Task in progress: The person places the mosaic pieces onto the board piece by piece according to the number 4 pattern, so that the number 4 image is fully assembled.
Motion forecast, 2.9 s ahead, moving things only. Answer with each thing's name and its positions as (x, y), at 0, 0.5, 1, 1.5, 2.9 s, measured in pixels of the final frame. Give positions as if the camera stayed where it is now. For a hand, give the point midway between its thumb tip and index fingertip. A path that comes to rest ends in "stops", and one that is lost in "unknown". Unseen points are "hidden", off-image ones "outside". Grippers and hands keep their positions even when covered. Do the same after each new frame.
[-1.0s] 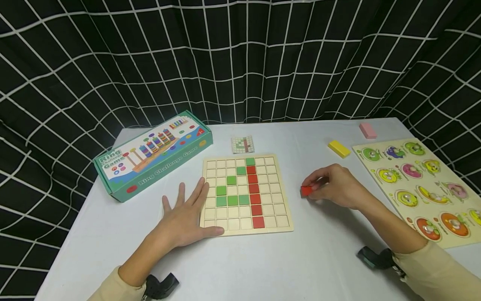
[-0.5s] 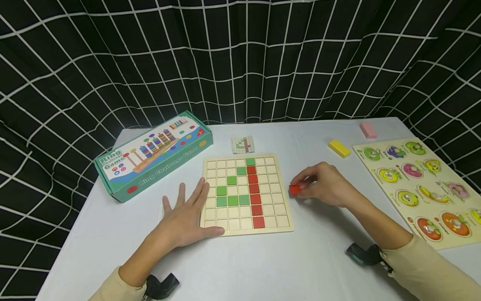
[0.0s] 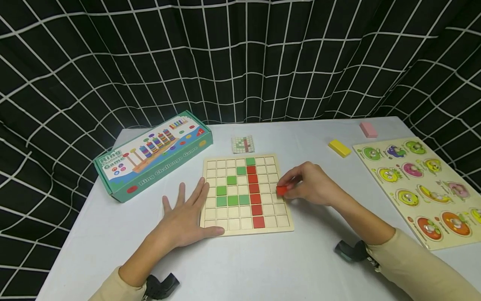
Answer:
red square mosaic tile: (282, 191) (274, 193) (268, 197) (267, 198) hidden
right hand: (286, 193) (278, 196) (274, 199) (273, 200) unknown

